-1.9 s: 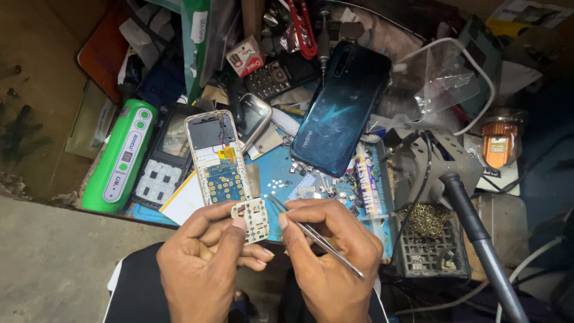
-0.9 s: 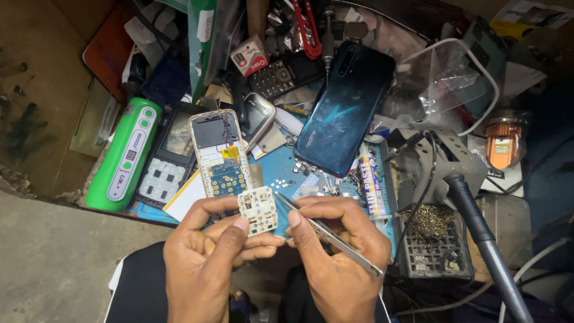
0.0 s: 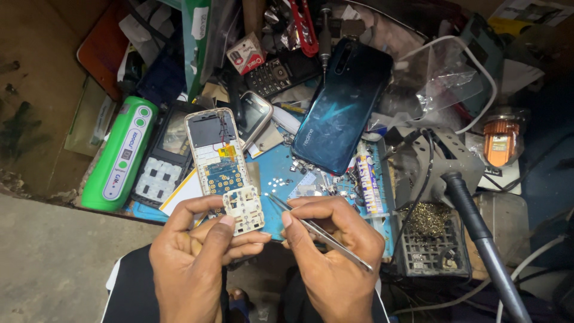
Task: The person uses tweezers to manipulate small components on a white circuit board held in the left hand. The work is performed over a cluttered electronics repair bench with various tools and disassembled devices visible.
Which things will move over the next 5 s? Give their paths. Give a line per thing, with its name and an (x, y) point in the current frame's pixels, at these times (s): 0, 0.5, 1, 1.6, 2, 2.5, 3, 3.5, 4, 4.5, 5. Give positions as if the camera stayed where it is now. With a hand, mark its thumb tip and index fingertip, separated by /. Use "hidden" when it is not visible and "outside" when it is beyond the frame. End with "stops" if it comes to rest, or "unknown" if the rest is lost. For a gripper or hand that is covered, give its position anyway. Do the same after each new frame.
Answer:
white keypad membrane: (244, 210) (244, 210) (244, 209) (247, 210) (251, 210) (252, 211) (254, 210) stops
metal tweezers: (320, 232) (318, 234) (318, 233) (341, 243) (341, 259) (332, 263) (330, 264) (335, 264) (330, 264) (331, 265) (336, 265)
left hand: (227, 217)/(226, 199) (228, 216)/(225, 198) (228, 216)/(225, 198) (231, 216)/(228, 198) (236, 218)/(232, 196) (237, 218)/(232, 195) (239, 217)/(233, 194) (242, 215)/(237, 190) stops
right hand: (291, 220)/(295, 214) (288, 220)/(291, 215) (288, 218)/(293, 214) (305, 225)/(314, 222) (303, 239)/(314, 237) (293, 238)/(304, 236) (292, 237)/(303, 237) (297, 236)/(309, 233) (294, 238)/(305, 235) (294, 237)/(305, 234) (298, 236)/(309, 235)

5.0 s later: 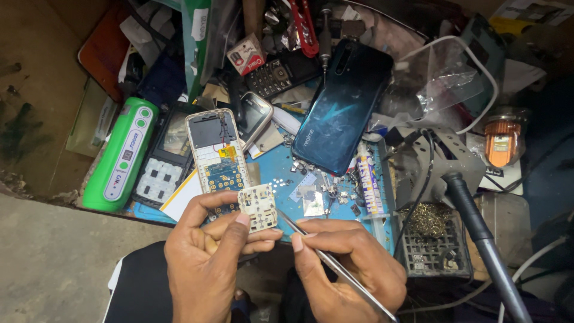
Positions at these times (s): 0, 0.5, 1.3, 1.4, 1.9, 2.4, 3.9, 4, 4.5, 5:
metal tweezers: (337, 266) (335, 267) (335, 267) (335, 266) (335, 267) (343, 257) (319, 238) (319, 237) (327, 242) (342, 250)
right hand: (299, 237)/(310, 237) (298, 239)/(309, 237) (295, 240)/(308, 238) (295, 239)/(308, 237) (296, 240)/(308, 238) (307, 233)/(317, 230) (291, 218)/(301, 215) (292, 217)/(302, 214) (296, 222)/(304, 219) (307, 229)/(316, 227)

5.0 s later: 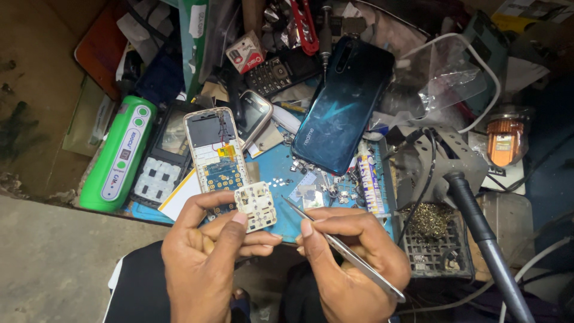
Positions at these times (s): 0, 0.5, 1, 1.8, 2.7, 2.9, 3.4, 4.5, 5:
metal tweezers: (343, 249) (354, 257) (354, 254) (352, 257) (328, 265) (330, 266) (334, 266) (330, 260) (328, 260)
left hand: (239, 214)/(236, 193) (242, 211)/(237, 189) (246, 214)/(241, 188) (244, 214)/(239, 191) (250, 218)/(246, 195) (252, 218)/(246, 195) (248, 217)/(243, 191) stops
right hand: (308, 228)/(317, 225) (315, 235)/(325, 233) (316, 233)/(327, 231) (313, 235)/(324, 235) (291, 240)/(303, 238) stops

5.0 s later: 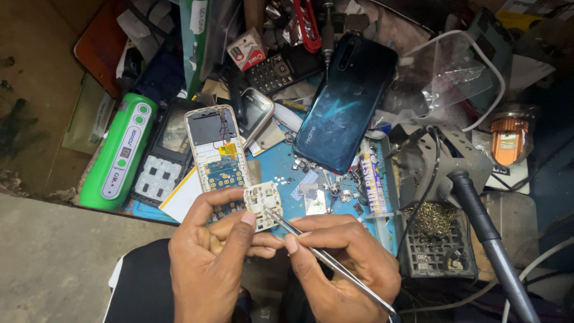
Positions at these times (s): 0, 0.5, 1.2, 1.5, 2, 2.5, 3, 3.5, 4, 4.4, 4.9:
metal tweezers: (330, 260) (327, 261) (338, 254) (338, 255) (338, 258) (337, 259) (332, 258) (334, 256) (338, 250) (331, 256) (327, 267)
right hand: (293, 241)/(304, 237) (292, 239)/(303, 237) (300, 236)/(311, 234) (300, 237)/(310, 233) (298, 237)/(310, 235) (298, 237)/(309, 237) (296, 238)/(306, 236) (297, 238)/(310, 236) (303, 234)/(315, 232) (295, 236)/(308, 234) (288, 241)/(301, 241)

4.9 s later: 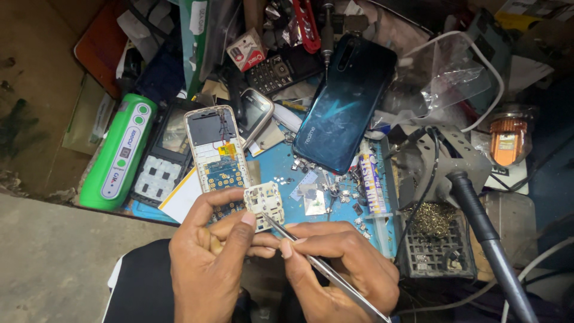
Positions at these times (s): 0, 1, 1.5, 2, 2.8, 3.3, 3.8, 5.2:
metal tweezers: (326, 268) (327, 267) (326, 268) (327, 268) (329, 266) (333, 267) (362, 260) (347, 264)
right hand: (287, 242)/(300, 242) (287, 240)/(301, 237) (285, 241)/(299, 241) (288, 241)/(302, 238) (289, 239)/(302, 237) (292, 240)/(306, 240) (317, 231)/(333, 231) (306, 237)/(319, 235)

